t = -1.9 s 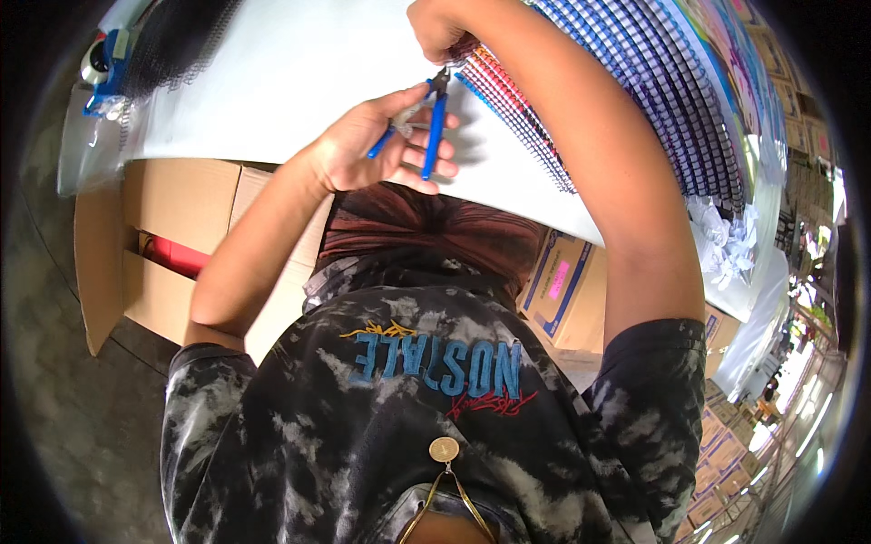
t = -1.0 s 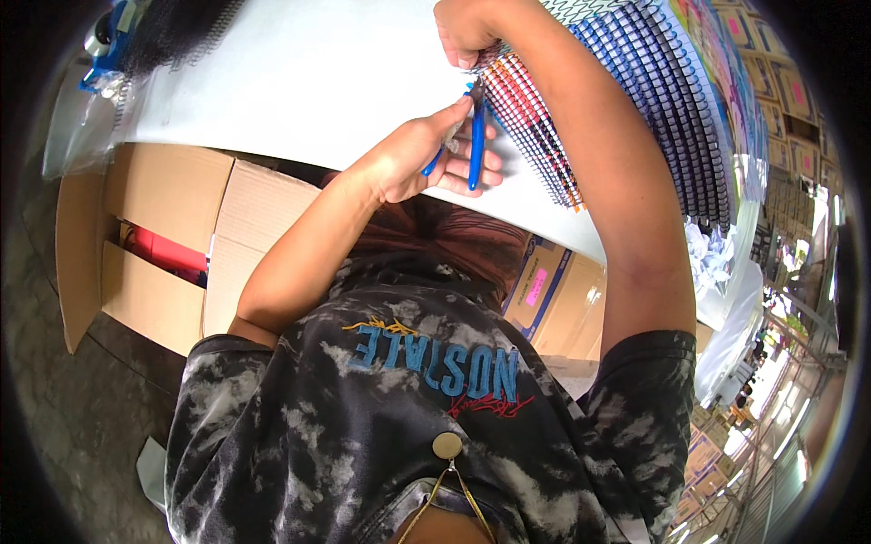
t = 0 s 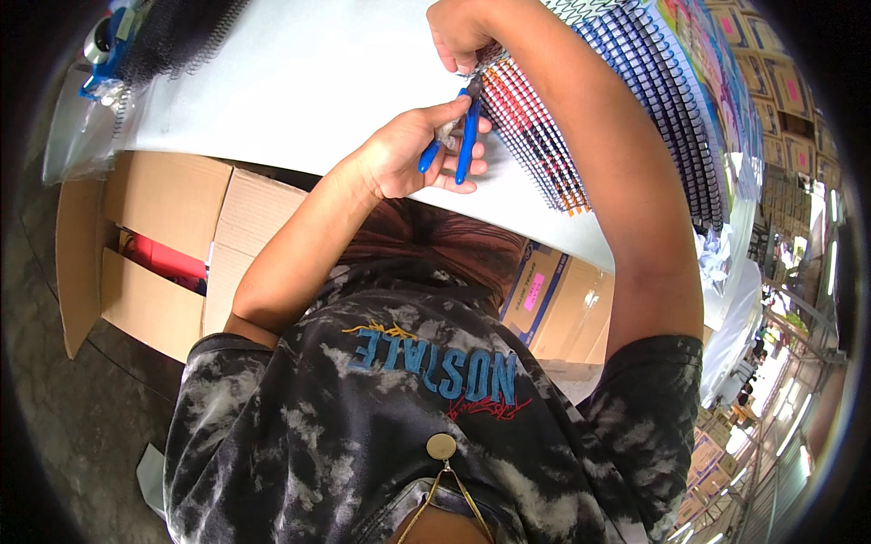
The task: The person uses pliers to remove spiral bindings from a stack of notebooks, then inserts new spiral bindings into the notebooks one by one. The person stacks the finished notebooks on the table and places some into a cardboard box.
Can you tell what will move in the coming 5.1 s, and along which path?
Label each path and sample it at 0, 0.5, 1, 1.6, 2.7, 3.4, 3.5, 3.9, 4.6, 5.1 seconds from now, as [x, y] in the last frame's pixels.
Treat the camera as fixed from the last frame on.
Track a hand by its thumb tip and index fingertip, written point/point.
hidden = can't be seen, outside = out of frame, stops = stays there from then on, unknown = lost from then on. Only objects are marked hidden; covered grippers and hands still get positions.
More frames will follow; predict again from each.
blue-handled cutting pliers: [459, 124] [469, 121] [465, 123] [484, 118] [493, 106] [498, 112] [499, 114] [503, 119] [489, 110] [477, 81]
bunch of black coil offcuts: [486, 56] [482, 56] [483, 54] [485, 52] [518, 35] [520, 36] [522, 37] [518, 40] outside [732, 253]
left hand: [459, 89]/[491, 130] [469, 86]/[500, 131] [464, 89]/[494, 133] [482, 75]/[511, 124] [489, 71]/[518, 118] [500, 72]/[527, 121] [502, 73]/[528, 122] [500, 82]/[525, 133] [479, 71]/[519, 124] [493, 88]/[479, 115]
right hand: [478, 64]/[474, 67] [475, 57]/[465, 59] [476, 55]/[470, 54] [478, 49]/[483, 45] [503, 51]/[504, 46] [498, 43]/[486, 45] [502, 44]/[487, 46] [502, 47]/[488, 47] outside [733, 255]/[741, 254]

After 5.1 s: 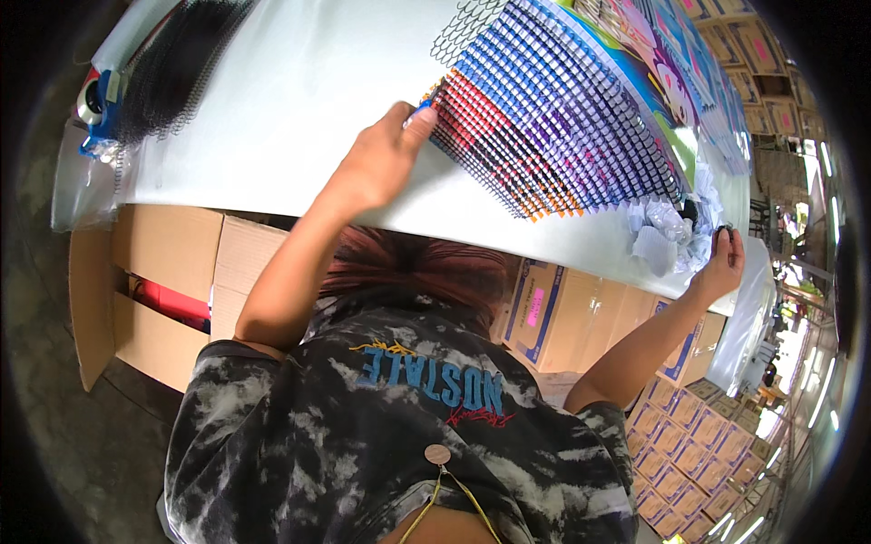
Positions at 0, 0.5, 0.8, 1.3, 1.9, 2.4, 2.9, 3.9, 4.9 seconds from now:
blue-handled cutting pliers: [422, 109] [416, 145] [415, 117] [415, 137] [411, 139] [409, 149] [403, 148] [389, 155] [388, 156]
stack of red-orange spiral notebooks: [499, 152] [499, 152] [496, 151] [498, 157] [500, 149] [495, 150] [493, 150] [487, 149] [517, 168]
purple-green Glam Girl notebook: [653, 61] [653, 61] [653, 64] [648, 53] [648, 64] [655, 70] [660, 83] [664, 87] [660, 39]
left hand: [435, 113]/[432, 140] [398, 104]/[452, 146] [429, 124]/[397, 133] [395, 97]/[456, 142] [395, 103]/[452, 141] [406, 116]/[434, 154] [407, 118]/[422, 153] [383, 119]/[424, 158] [387, 113]/[422, 164]
right hand: [724, 233]/[732, 230] [702, 210]/[713, 198] [540, 199]/[644, 194] [555, 170]/[623, 177] [519, 173]/[626, 200] [503, 181]/[615, 204] [496, 184]/[613, 205] [489, 187]/[606, 205] [560, 229]/[651, 295]

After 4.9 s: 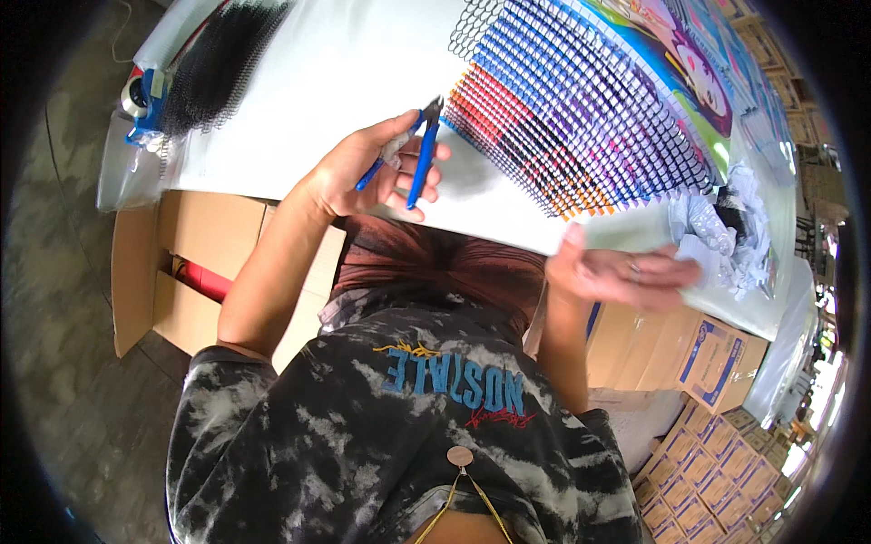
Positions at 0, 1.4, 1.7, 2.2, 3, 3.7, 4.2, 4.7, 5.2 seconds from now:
blue-handled cutting pliers: [414, 150] [474, 111] [469, 113] [489, 108] [481, 91] [493, 81] [488, 74] [492, 63] [500, 67]
bunch of black coil offcuts: [474, 24] [493, 24] [492, 15] [485, 23] [488, 18] [482, 14] [472, 5] outside outside
left hand: [410, 108]/[448, 158] [458, 68]/[511, 112] [452, 72]/[507, 116] [467, 56]/[522, 107] [456, 46]/[516, 97] [473, 31]/[533, 81] [465, 27]/[530, 82] [461, 14]/[536, 69] [469, 15]/[537, 76]
right hand: [586, 223]/[685, 299] [479, 42]/[471, 37] [475, 38]/[477, 31] [478, 22]/[485, 7] [466, 15]/[477, 4] [455, 12]/outside [444, 2]/outside outside outside

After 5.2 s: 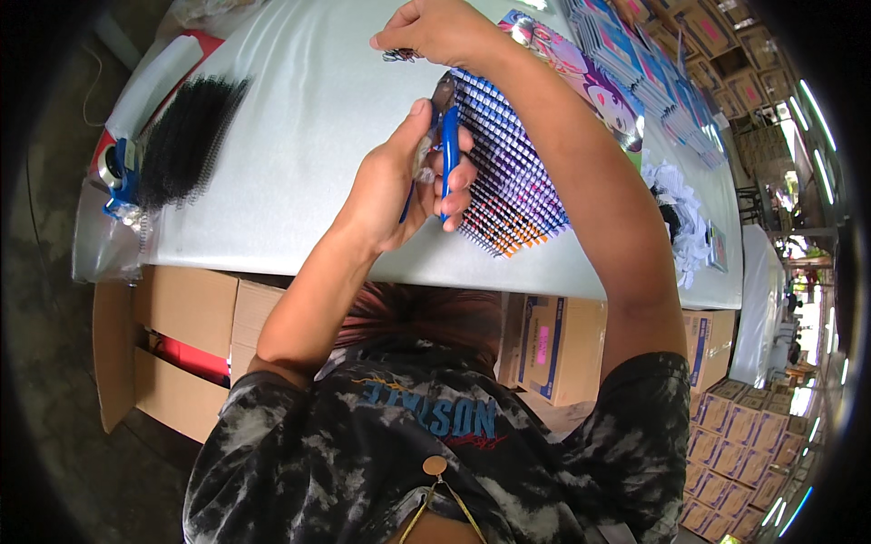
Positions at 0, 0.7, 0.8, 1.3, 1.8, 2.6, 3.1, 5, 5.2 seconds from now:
blue-handled cutting pliers: [438, 143] [375, 208] [372, 208] [368, 208] [451, 144] [421, 127] [427, 152] [408, 174] [412, 153]
crumpled white paper nest holding black scraps: [676, 220] [676, 220] [676, 224] [648, 202] stops
left hand: [412, 101]/[467, 145] [359, 181]/[399, 200] [354, 183]/[395, 201] [353, 185]/[394, 200] [420, 107]/[494, 141] [425, 118]/[443, 155] [421, 119]/[453, 156] [403, 135]/[455, 165] [420, 151]/[423, 167]
right hand: [384, 44]/[392, 47] [686, 186]/[688, 189] [660, 186]/[664, 187] [613, 233]/[606, 220] [487, 90]/[482, 60] [489, 95]/[482, 59] [485, 95]/[477, 59] [494, 143]/[478, 55] [491, 146]/[471, 54]

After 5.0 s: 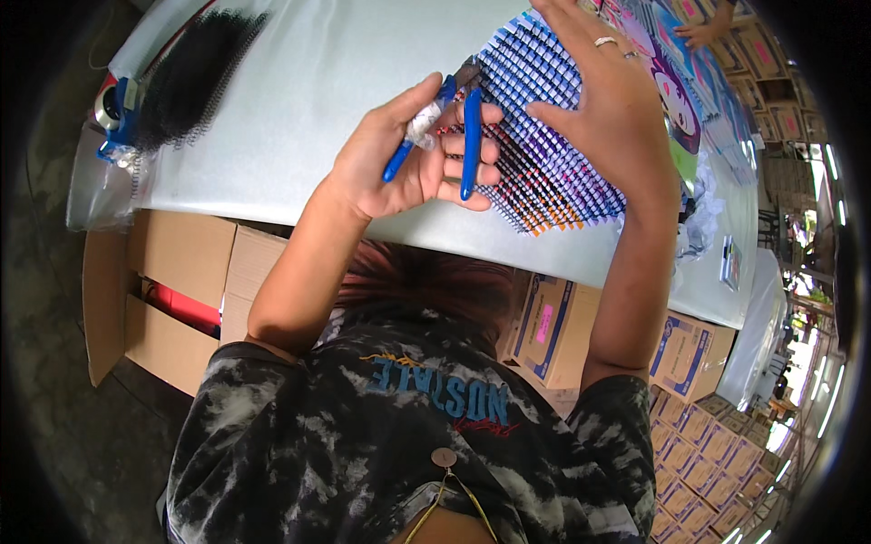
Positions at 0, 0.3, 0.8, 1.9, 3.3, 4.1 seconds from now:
blue-handled cutting pliers: [449, 122] [453, 100] [446, 117] [432, 120] [293, 95] [293, 95]
stack of red-orange spiral notebooks: [520, 184] [520, 184] [520, 184] [520, 184] [457, 90] [446, 28]
stack of blue-purple spiral notebooks: [561, 106] [561, 106] [561, 106] [561, 106] [511, 45] [542, 48]
purple-green Glam Girl notebook: [664, 84] [664, 84] [664, 84] [664, 84] [554, 2] [579, 14]
left hand: [446, 78]/[499, 122] [463, 100]/[460, 119] [449, 95]/[462, 118] [447, 128]/[428, 130] outside/[452, 11] outside
right hand: [550, 106]/[551, 8] [547, 109]/[543, 4] [540, 108]/outside [542, 106]/outside [553, 91]/[511, 67] [652, 58]/[592, 24]

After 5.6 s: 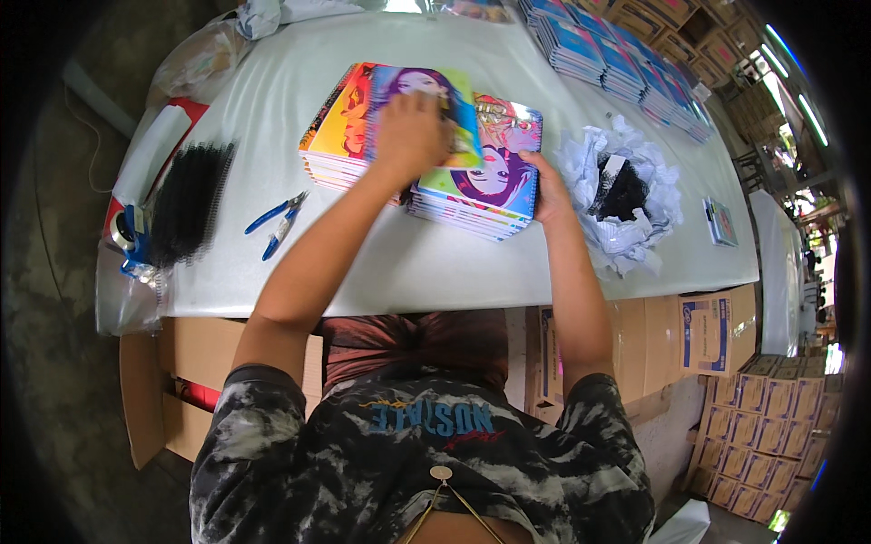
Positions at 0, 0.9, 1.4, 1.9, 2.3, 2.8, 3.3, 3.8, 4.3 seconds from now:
stack of red-orange spiral notebooks: [347, 133] [382, 128] [371, 127] [384, 112] [411, 62] [441, 21] [453, 19] stops
stack of blue-purple spiral notebooks: [476, 184] [485, 169] [487, 163] [488, 134] [497, 79] [509, 37] [521, 39] stops
purple-green Glam Girl notebook: [425, 117] [486, 138] [488, 134] [489, 99] [497, 49] [504, 15] [517, 17] stops
left hand: [445, 120]/[431, 102] [347, 104]/[327, 85] [329, 199]/[315, 146] [354, 191]/[332, 144] [384, 129]/[357, 87] [416, 69]/[392, 39] [420, 61]/[393, 45] [464, 142]/[449, 116] [373, 323]/[373, 301]
right hand: [522, 148]/[504, 149] [530, 138]/[511, 141] [492, 238]/[510, 202] [491, 200]/[503, 175] [504, 134]/[525, 116] [517, 80]/[533, 75] [518, 80]/[541, 72] [464, 129]/[478, 108] [446, 264]/[444, 219]

